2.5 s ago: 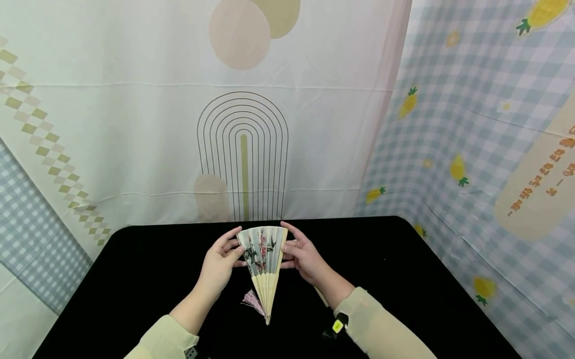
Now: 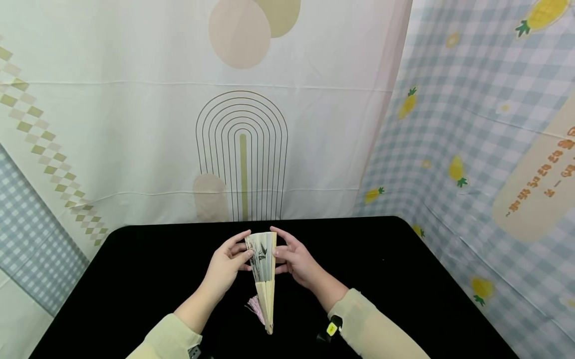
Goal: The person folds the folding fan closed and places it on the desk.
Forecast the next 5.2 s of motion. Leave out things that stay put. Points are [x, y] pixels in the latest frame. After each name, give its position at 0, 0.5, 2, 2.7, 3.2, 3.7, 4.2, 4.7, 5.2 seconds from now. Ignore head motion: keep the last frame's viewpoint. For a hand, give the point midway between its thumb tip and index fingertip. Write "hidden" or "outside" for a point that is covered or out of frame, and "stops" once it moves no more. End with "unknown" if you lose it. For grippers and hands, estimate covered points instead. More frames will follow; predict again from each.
floral folding fan with pink tassel: [264, 277] [264, 278] [259, 270] stops
right hand: [274, 238] [272, 241] [264, 255] [262, 260] stops

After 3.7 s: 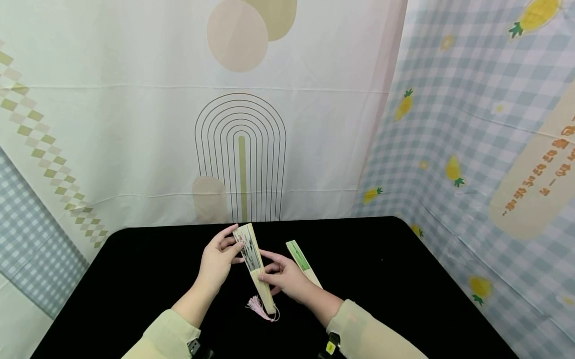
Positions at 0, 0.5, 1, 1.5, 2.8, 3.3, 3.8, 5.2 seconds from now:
right hand: [260, 262] [259, 262] [260, 263] [259, 262] [260, 266] [261, 271] [262, 274] [263, 277]

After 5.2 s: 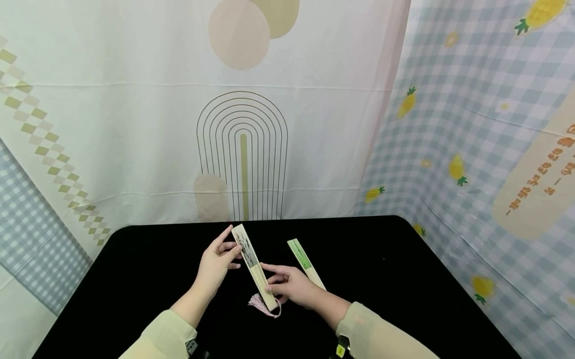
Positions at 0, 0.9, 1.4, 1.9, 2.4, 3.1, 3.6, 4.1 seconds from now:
floral folding fan with pink tassel: [254, 266] [257, 275] [256, 280] stops
left hand: [239, 235] [242, 250] [242, 255] [242, 260] stops
right hand: [265, 275] [266, 283] [265, 286] [265, 287] [264, 287] [266, 290] stops

